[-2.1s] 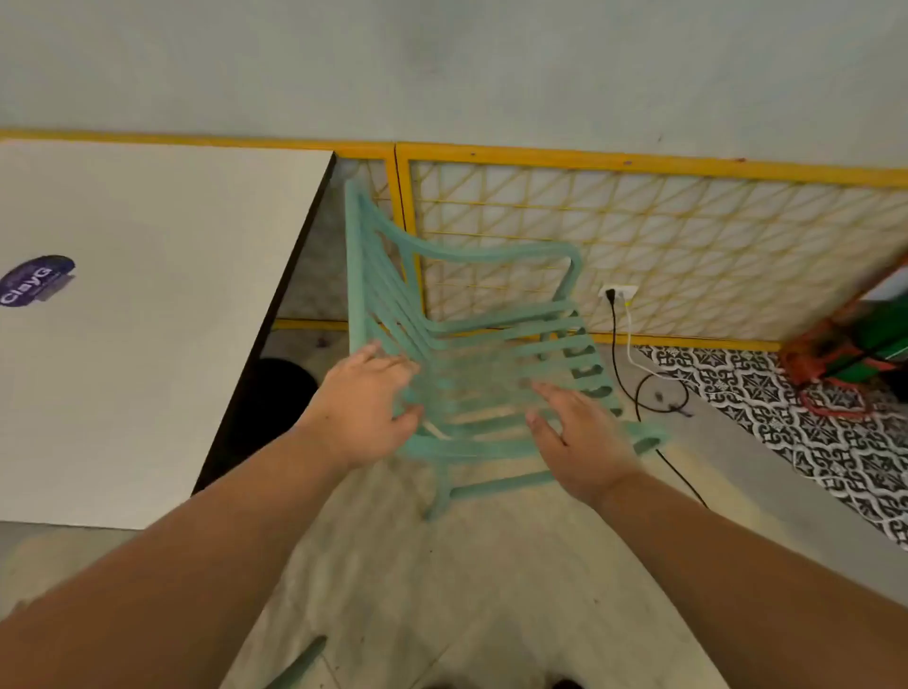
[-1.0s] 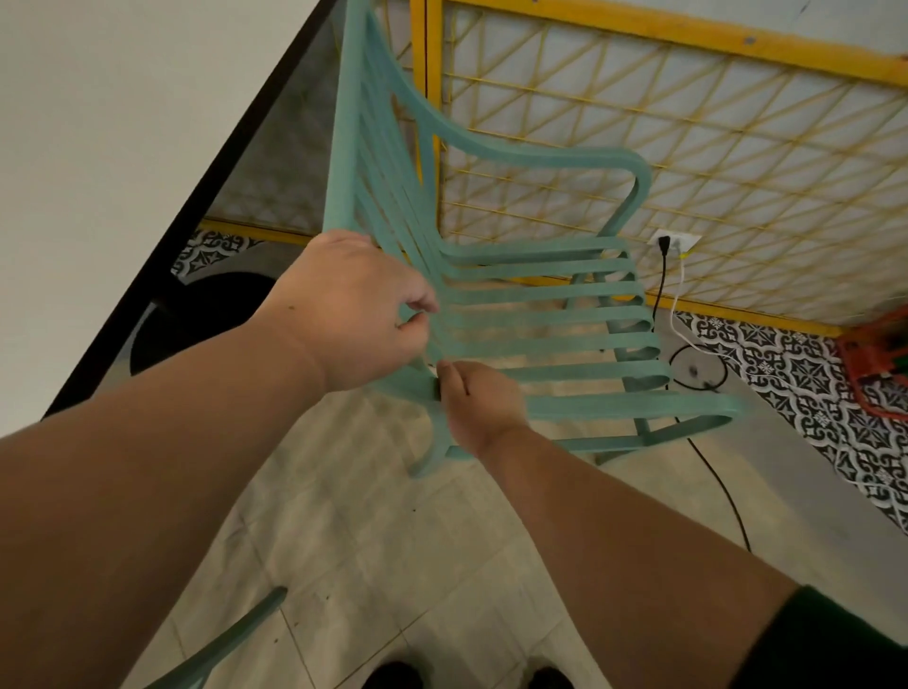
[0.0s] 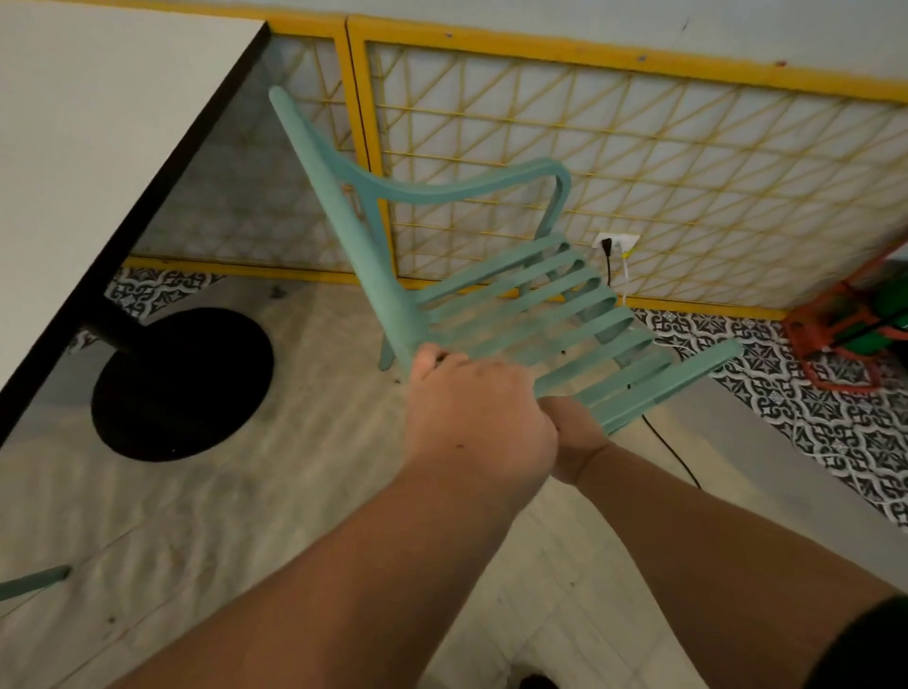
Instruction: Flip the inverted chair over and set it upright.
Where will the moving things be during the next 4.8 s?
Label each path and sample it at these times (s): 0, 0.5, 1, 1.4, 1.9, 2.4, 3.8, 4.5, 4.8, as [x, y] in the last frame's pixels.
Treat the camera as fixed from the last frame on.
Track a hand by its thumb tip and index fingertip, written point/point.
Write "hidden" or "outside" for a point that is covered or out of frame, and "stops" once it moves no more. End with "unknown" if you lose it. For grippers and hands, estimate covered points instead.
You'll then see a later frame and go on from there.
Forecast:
mint green slatted armchair: [490, 313] [485, 318] [477, 298] [467, 310] [440, 311] [436, 310] [423, 292] [437, 352] [451, 354]
left hand: [519, 396]/[507, 404] [436, 286]/[398, 298] [416, 287]/[370, 279] [416, 284]/[373, 281] [407, 326]/[352, 340] [470, 354]/[404, 377] [288, 249]/[247, 266] [342, 369]/[335, 404] [367, 372]/[353, 408]
right hand: [511, 421]/[522, 439] [519, 413]/[536, 437] [441, 332]/[436, 372] [408, 377]/[417, 366] [419, 429]/[428, 420] [450, 431]/[503, 450] [327, 311]/[390, 363] [466, 395]/[542, 410] [511, 382]/[575, 403]

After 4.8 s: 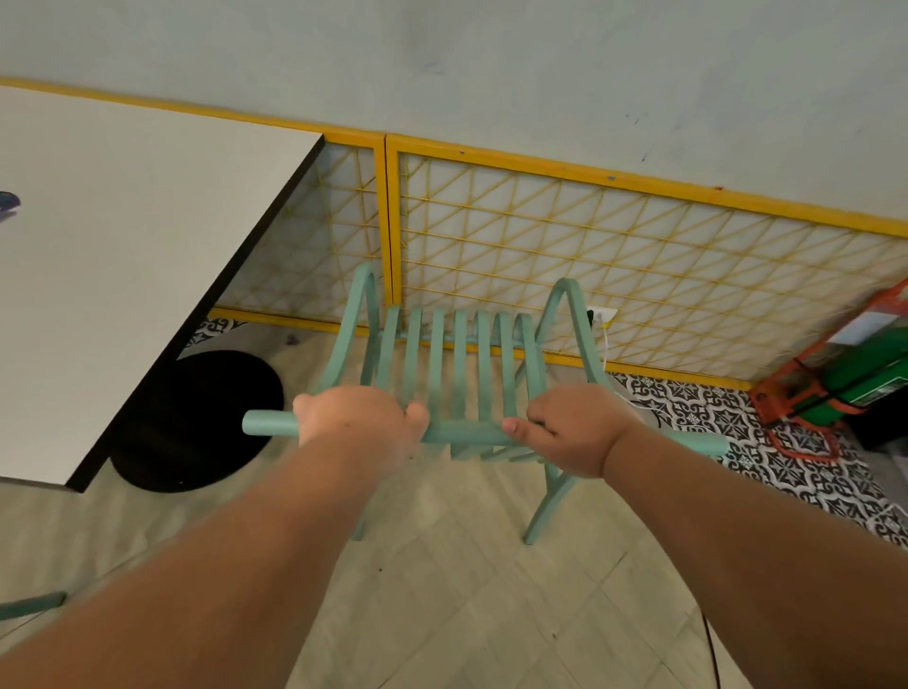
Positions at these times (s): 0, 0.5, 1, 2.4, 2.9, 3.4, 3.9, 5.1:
mint green slatted armchair: [461, 398] [459, 415] [446, 405] [487, 392] [502, 377] [500, 377] [519, 398] [534, 400]
left hand: [399, 408]/[384, 435] [436, 418]/[411, 432] [385, 456]/[343, 467] [543, 464]/[481, 508] [567, 438]/[511, 483] [571, 429]/[551, 456] [639, 447]/[605, 472] [487, 459]/[471, 475]
right hand: [504, 417]/[550, 439] [530, 418]/[545, 436] [453, 413]/[491, 453] [573, 393]/[601, 406] [590, 365]/[619, 384] [566, 375]/[587, 357] [617, 388]/[623, 354] [620, 387]/[634, 393]

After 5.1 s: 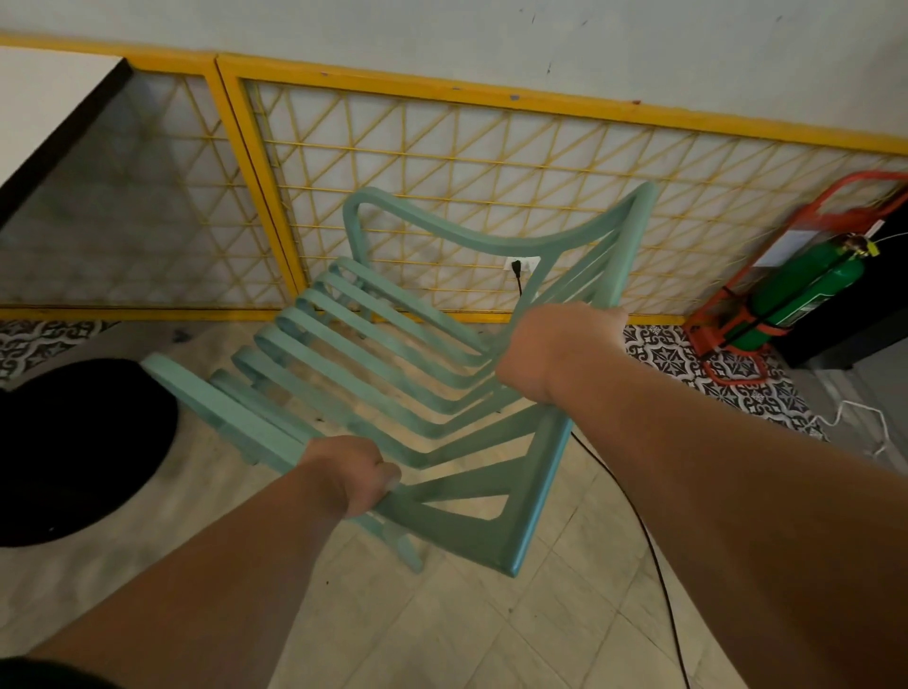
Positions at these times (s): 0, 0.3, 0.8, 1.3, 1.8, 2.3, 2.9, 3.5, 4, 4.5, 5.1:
mint green slatted armchair: [426, 384] [426, 386] [427, 389] [423, 385] [422, 382] [419, 379] [420, 378] [413, 386] [387, 385] [365, 374] [363, 375]
left hand: [381, 463]/[368, 482] [386, 475]/[385, 479] [411, 489]/[405, 485] [431, 471]/[413, 487] [428, 470]/[426, 485] [394, 461]/[383, 454] [350, 467]/[340, 465] [357, 494]/[348, 483] [354, 531]/[357, 485] [359, 460]/[356, 468] [363, 469]/[363, 458]
right hand: [522, 355]/[541, 361] [529, 346]/[545, 349] [551, 333]/[552, 341] [549, 312]/[544, 310] [574, 353]/[623, 284] [582, 361]/[632, 296] [573, 361]/[606, 300] [591, 362]/[606, 293] [568, 323]/[572, 262] [557, 276]/[547, 210] [549, 282]/[546, 243]

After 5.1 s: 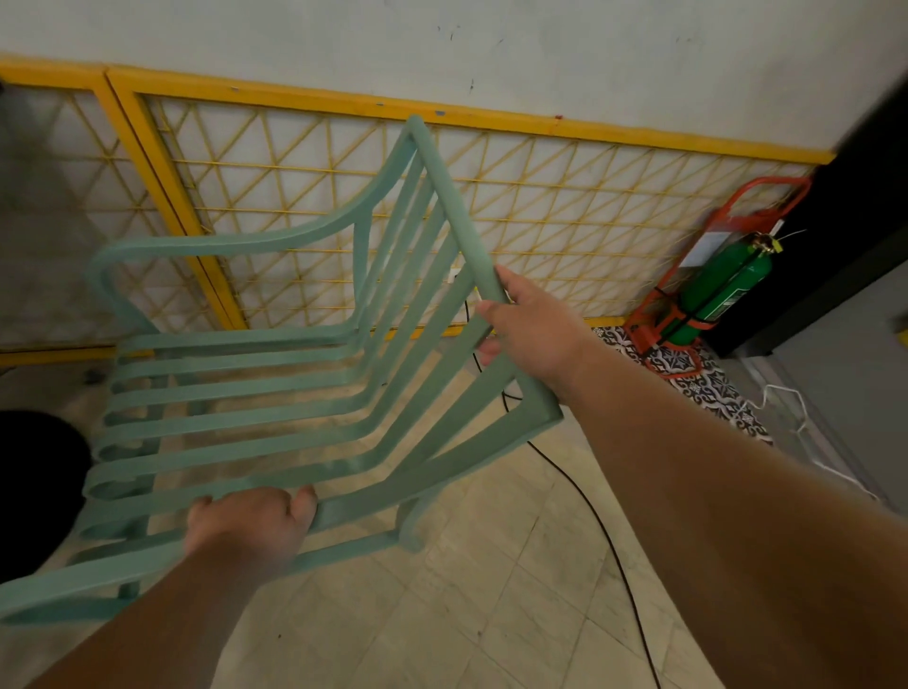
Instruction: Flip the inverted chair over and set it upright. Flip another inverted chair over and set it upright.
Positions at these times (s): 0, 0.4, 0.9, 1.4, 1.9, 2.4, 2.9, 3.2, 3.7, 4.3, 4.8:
mint green slatted armchair: [305, 405] [307, 400] [324, 395] [337, 374] stops
left hand: [300, 514]/[300, 501] [286, 513]/[286, 503] [288, 496]/[271, 471] outside unknown
right hand: [480, 300]/[475, 260] [477, 317]/[481, 275] [465, 320]/[471, 287] [257, 248]/[379, 119] unknown

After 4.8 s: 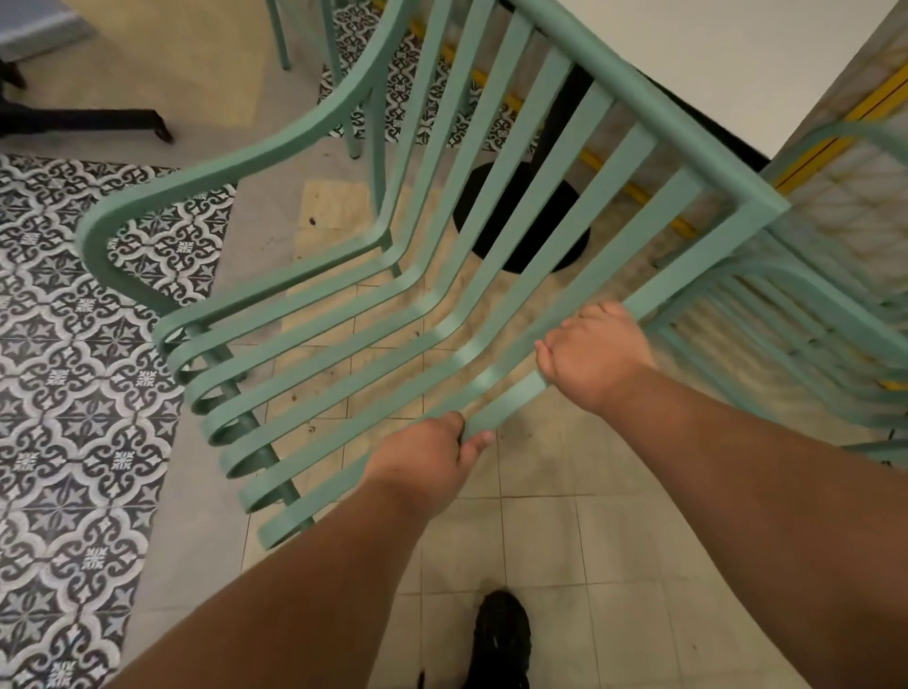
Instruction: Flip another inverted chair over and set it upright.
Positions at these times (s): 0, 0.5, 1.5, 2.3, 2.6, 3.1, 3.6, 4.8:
mint green slatted armchair: [411, 305] [399, 291] [382, 263] [376, 261] [377, 263] [376, 252] [379, 250] [374, 263]
left hand: [488, 428]/[456, 445] [394, 403]/[369, 412] [347, 386]/[318, 394] [284, 393]/[263, 394] [293, 377]/[263, 393] [293, 371]/[260, 394] [423, 349]/[423, 353] [472, 362]/[442, 409]
right hand: [540, 331]/[562, 359] [474, 328]/[492, 353] [436, 324]/[455, 357] [395, 362]/[402, 374] [373, 374]/[385, 372] [524, 62]/[541, 54] [549, 81]/[563, 16] [551, 130]/[580, 51]

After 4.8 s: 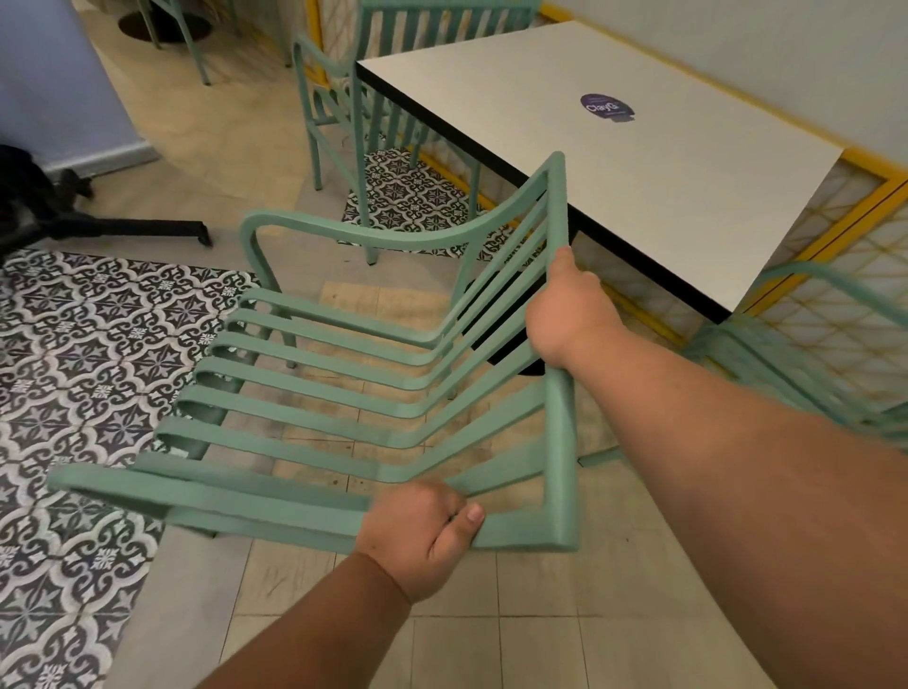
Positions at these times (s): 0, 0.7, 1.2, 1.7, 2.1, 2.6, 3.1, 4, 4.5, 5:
mint green slatted armchair: [390, 384] [377, 385] [383, 391] [381, 373] [369, 377] [352, 383] [348, 379] [356, 361] [347, 350] [351, 336]
left hand: [480, 498]/[450, 538] [411, 488]/[400, 517] [296, 480]/[234, 466] [269, 458]/[215, 445] [245, 436]/[227, 424] [226, 418]/[217, 404] [279, 361]/[262, 374] [422, 411]/[372, 435] [389, 415]/[336, 432] [315, 418]/[263, 421]
right hand: [548, 297]/[569, 239] [525, 299]/[562, 250] [503, 284]/[527, 305] [508, 259]/[538, 288] [498, 277]/[526, 305] [483, 304]/[513, 341] [483, 311]/[509, 346] [517, 277]/[565, 310] [519, 294]/[552, 325] [503, 327]/[535, 353]

